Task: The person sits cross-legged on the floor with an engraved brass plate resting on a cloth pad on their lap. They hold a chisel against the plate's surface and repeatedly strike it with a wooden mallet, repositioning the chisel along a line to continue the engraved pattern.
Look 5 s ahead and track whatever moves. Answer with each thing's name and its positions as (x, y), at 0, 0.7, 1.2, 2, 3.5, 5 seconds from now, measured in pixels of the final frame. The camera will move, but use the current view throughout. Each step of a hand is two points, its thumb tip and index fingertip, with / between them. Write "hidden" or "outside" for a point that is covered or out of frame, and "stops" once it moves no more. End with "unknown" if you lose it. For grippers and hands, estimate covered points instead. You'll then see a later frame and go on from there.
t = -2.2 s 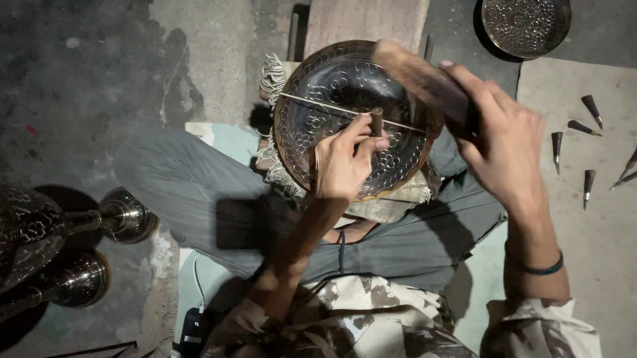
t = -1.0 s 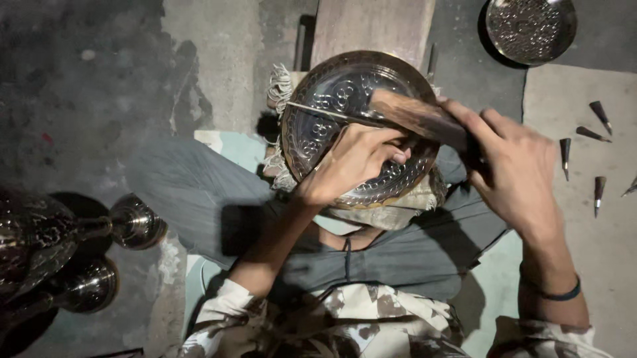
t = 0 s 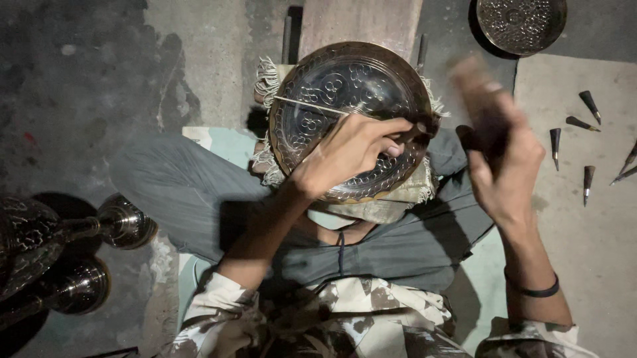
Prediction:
wooden stick mallet: (482, 104) (434, 88) (385, 101) (461, 72) (362, 81) (482, 146)
small metal chisel: (406, 135) (390, 127) (385, 133) (352, 125) (364, 127) (397, 139)
left hand: (387, 141)/(409, 123) (379, 136)/(388, 117) (375, 139)/(383, 127) (359, 138)/(361, 121) (362, 135)/(367, 125) (381, 141)/(406, 124)
right hand: (474, 145)/(478, 100) (468, 128)/(466, 66) (449, 128)/(423, 72) (430, 123)/(447, 104) (421, 109)/(394, 52) (461, 175)/(495, 144)

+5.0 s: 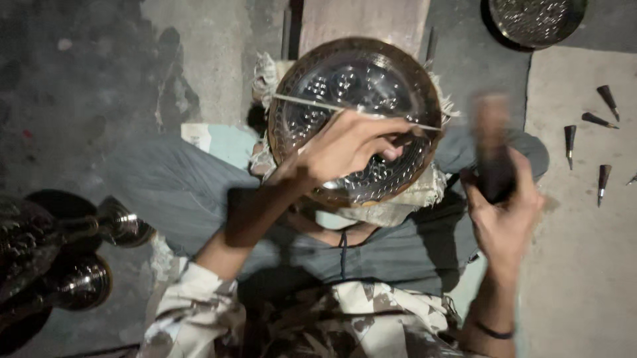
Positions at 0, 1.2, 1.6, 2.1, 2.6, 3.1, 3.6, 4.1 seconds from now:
wooden stick mallet: (493, 147) (443, 118) (397, 98) (377, 105) (445, 37) (417, 100) (484, 130) (441, 121)
small metal chisel: (402, 139) (403, 137) (384, 129) (354, 133) (357, 123) (385, 129) (410, 134) (406, 137)
left hand: (386, 142)/(412, 124) (376, 141)/(413, 123) (370, 134)/(384, 110) (367, 134)/(368, 128) (361, 133)/(360, 125) (377, 133)/(395, 107) (377, 140)/(414, 120) (376, 139)/(412, 119)
right hand: (469, 177)/(506, 145) (474, 164)/(483, 113) (456, 124)/(436, 70) (449, 138)/(407, 75) (451, 91)/(441, 28) (482, 135)/(455, 82) (482, 163)/(509, 139) (479, 159)/(481, 114)

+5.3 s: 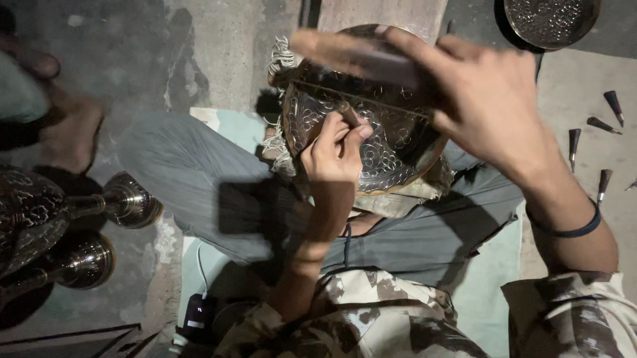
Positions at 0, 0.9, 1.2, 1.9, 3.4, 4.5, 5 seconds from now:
wooden stick mallet: (368, 64) (368, 89) (391, 53) (525, 128) (363, 92) (529, 124) (470, 174)
small metal chisel: (351, 117) (363, 116) (375, 110) (404, 123) (359, 119) (370, 106) (406, 139)
left hand: (363, 123)/(360, 122) (362, 119)/(358, 112) (369, 117)/(374, 104) (389, 135)/(423, 113) (356, 122)/(359, 108) (377, 128)/(381, 104) (379, 136)/(427, 133)
right hand: (425, 97)/(390, 26) (433, 78)/(384, 46) (465, 104)/(429, 42) (492, 170)/(544, 142) (432, 91)/(378, 46) (475, 158)/(527, 137) (439, 197)/(475, 173)

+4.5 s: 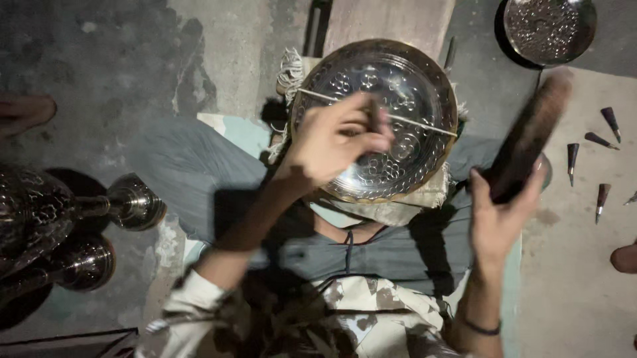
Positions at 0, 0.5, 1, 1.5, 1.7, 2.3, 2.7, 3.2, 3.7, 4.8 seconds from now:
wooden stick mallet: (527, 137) (470, 184) (459, 189) (493, 152) (498, 128) (405, 98) (406, 42) (358, 105) (510, 112) (458, 157)
small metal chisel: (374, 116) (408, 149) (410, 159) (408, 146) (408, 142) (383, 127) (362, 126) (351, 134) (399, 134) (408, 148)
left hand: (381, 138)/(385, 115) (382, 146)/(429, 143) (382, 152)/(427, 156) (390, 151)/(422, 139) (379, 145)/(414, 131) (370, 137)/(388, 114) (358, 136)/(364, 120) (358, 139)/(352, 138) (382, 139)/(408, 119) (388, 152)/(417, 135)
right hand: (476, 169)/(526, 149) (440, 207)/(475, 184) (432, 215)/(484, 183) (454, 195)/(504, 144) (466, 187)/(501, 126) (457, 138)/(446, 69) (441, 114)/(415, 28) (452, 95)/(384, 75) (461, 162)/(516, 116) (460, 202)/(482, 144)

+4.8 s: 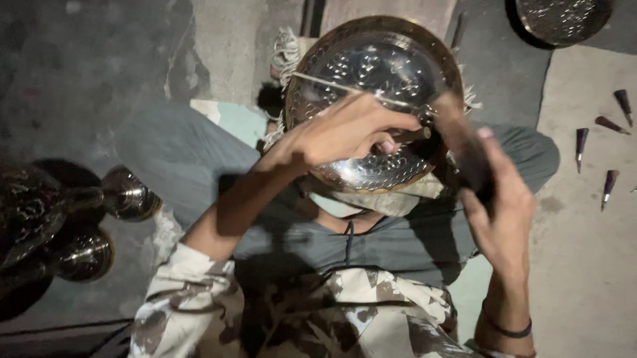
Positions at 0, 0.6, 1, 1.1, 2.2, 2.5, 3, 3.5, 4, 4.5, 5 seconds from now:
wooden stick mallet: (464, 145) (424, 108) (395, 83) (399, 59) (385, 109) (585, 166) (529, 111) (389, 80) (369, 41) (349, 101) (399, 101)
small metal chisel: (410, 135) (390, 125) (375, 120) (367, 116) (338, 130) (371, 114) (385, 115) (381, 118) (364, 119) (360, 129) (375, 127)
left hand: (390, 141)/(420, 122) (375, 131)/(398, 112) (364, 129)/(374, 105) (363, 125)/(366, 107) (353, 135)/(346, 133) (372, 123)/(379, 106) (371, 126)/(386, 103) (367, 130)/(380, 106) (361, 128)/(365, 122) (363, 131)/(360, 123) (372, 131)/(379, 111)
right hand: (465, 192)/(490, 131) (462, 166)/(457, 89) (464, 138)/(430, 70) (456, 129)/(422, 58) (487, 136)/(425, 89) (521, 156)/(593, 154) (513, 140)/(543, 120) (462, 123)/(435, 52) (435, 104)/(421, 15) (445, 96)/(373, 63) (460, 128)/(438, 77)

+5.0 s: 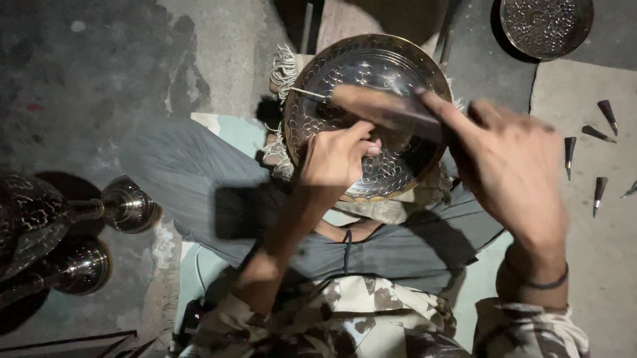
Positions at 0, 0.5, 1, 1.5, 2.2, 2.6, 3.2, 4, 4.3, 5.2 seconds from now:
wooden stick mallet: (393, 112) (461, 139) (506, 186) (543, 156) (392, 98) (385, 100) (429, 125) (465, 141) (451, 159) (501, 116)
small metal chisel: (370, 137) (391, 146) (390, 128) (382, 118) (377, 127) (372, 127) (387, 130) (398, 133) (401, 150) (360, 122)
left hand: (368, 141)/(375, 122) (371, 152)/(397, 134) (381, 139)/(410, 120) (372, 130)/(387, 108) (368, 138)/(377, 116) (369, 138)/(375, 117) (364, 145)/(390, 117) (377, 140)/(399, 119) (385, 153)/(411, 138) (354, 134)/(361, 112)
right hand: (452, 138)/(429, 90) (471, 189)/(502, 129) (472, 211)/(513, 189) (497, 176)/(538, 174) (464, 151)/(423, 81) (462, 152)/(423, 87) (462, 178)/(456, 117) (468, 192)/(496, 142) (455, 209)/(473, 163) (458, 177)/(511, 140)

